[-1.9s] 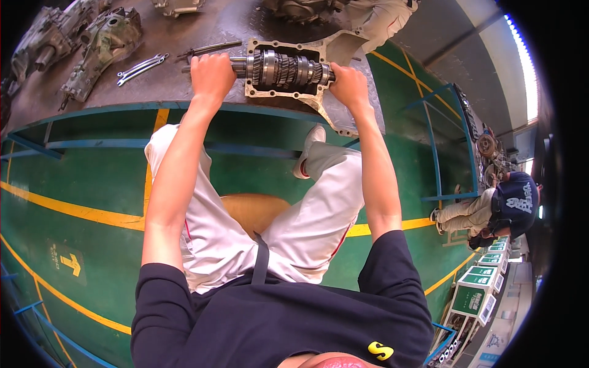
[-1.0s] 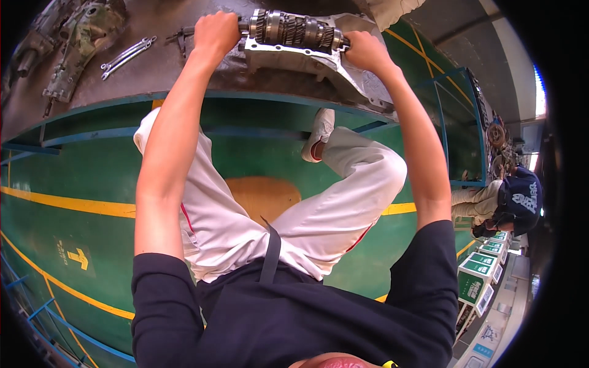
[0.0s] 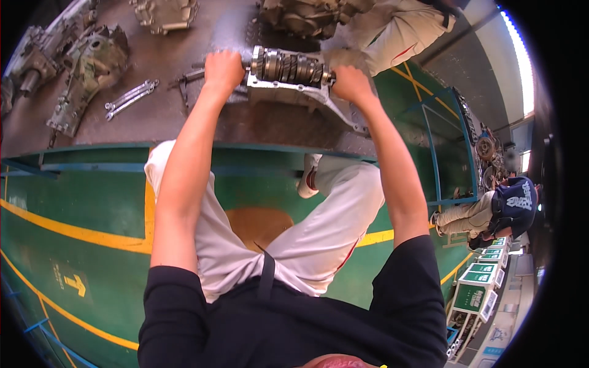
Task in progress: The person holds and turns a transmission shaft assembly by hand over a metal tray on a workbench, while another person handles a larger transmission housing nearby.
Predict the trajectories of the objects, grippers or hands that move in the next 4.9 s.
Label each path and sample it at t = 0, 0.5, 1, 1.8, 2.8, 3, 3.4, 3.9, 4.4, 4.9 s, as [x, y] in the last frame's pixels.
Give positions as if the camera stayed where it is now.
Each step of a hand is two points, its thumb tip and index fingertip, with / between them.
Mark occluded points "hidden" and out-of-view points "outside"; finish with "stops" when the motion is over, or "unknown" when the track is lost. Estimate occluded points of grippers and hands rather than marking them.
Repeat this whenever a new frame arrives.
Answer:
steel transmission gear shaft assembly: [287, 69] [291, 77] [284, 86] [276, 98] [289, 81] [288, 78] [289, 68] [290, 67] [290, 73] [286, 74]
open aluminium gearbox casing half: [304, 92] [310, 98] [305, 109] [298, 119] [305, 101] [305, 98] [305, 90] [304, 89] [299, 93] [299, 93]
left hand: [234, 65]/[233, 66] [234, 69]/[234, 66] [230, 83]/[230, 73] [223, 97]/[224, 97] [237, 76]/[240, 68] [238, 73]/[241, 66] [238, 68]/[242, 62] [241, 69]/[241, 68] [239, 70]/[243, 65] [237, 75]/[243, 60]
right hand: [338, 81]/[334, 76] [337, 88]/[337, 83] [335, 97]/[334, 90] [327, 114]/[327, 98] [337, 91]/[332, 73] [334, 89]/[330, 73] [337, 79]/[328, 67] [338, 79]/[329, 71] [364, 80]/[364, 71] [352, 90]/[351, 85]

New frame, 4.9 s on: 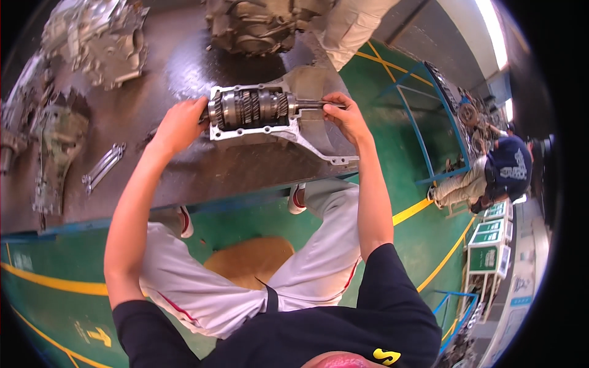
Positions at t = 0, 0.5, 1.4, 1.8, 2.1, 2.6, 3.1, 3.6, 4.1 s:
steel transmission gear shaft assembly: [252, 108] [252, 95] stops
left hand: [202, 120]/[204, 103] [178, 100]/[168, 105] [165, 92]/[158, 96] [164, 95]/[155, 114] [162, 97]/[154, 118] [161, 98]/[158, 108] [167, 97]/[162, 106] [170, 97]/[161, 109] [205, 101]/[203, 91]
right hand: [325, 108]/[323, 101] [326, 99]/[324, 88] [328, 95]/[328, 84] [328, 89]/[329, 96] [337, 85]/[334, 93] [346, 89]/[343, 99] [343, 87]/[344, 101] [342, 87]/[343, 102] [340, 94]/[339, 96]

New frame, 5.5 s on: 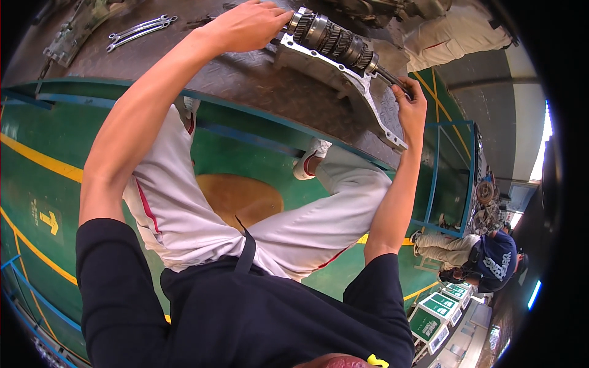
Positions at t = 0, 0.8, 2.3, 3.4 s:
left hand: [274, 31]/[282, 18] [277, 23]/[275, 19] [288, 23]/[285, 16] [286, 26]/[297, 17]
right hand: [393, 83]/[397, 79] [401, 74]/[400, 88] [403, 80]/[399, 81] [399, 79]/[400, 74]

